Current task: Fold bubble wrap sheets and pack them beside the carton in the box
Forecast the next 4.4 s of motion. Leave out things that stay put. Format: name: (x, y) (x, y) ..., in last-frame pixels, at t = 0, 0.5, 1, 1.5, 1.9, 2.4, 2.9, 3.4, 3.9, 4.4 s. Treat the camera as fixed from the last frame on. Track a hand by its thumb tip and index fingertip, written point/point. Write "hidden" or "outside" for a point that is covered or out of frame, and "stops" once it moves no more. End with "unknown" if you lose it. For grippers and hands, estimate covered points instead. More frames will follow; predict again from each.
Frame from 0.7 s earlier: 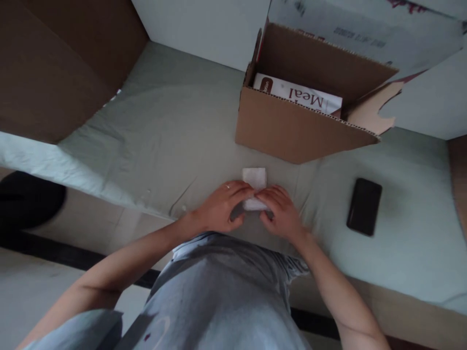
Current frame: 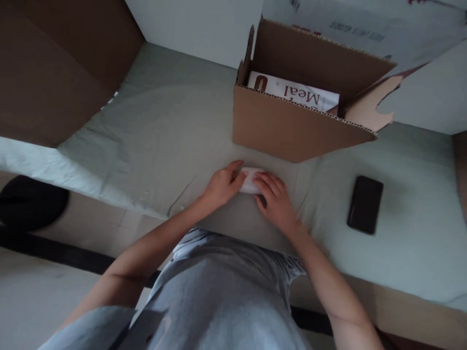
folded bubble wrap sheet: (251, 181) (251, 186) (259, 216) outside (354, 109) (348, 111) (342, 118) (337, 124) (333, 146) (329, 166)
open brown cardboard box with Super Meal carton: (299, 107) (299, 107) (299, 107) (299, 107) (299, 107) (299, 107) (299, 107) (299, 107) (289, 134) (280, 157)
left hand: (243, 173)/(242, 162) (260, 197)/(247, 168) (262, 223)/(272, 200) (238, 224)/(251, 213) (236, 205)/(252, 204) (234, 194)/(248, 194) (233, 188)/(246, 189) (228, 129)/(227, 97) unknown
right hand: (257, 196)/(250, 180) (255, 206)/(259, 190) (264, 223)/(266, 196) outside (395, 82)/(373, 107) (378, 94)/(359, 109) (349, 120)/(337, 131) (373, 142)/(388, 111) unknown

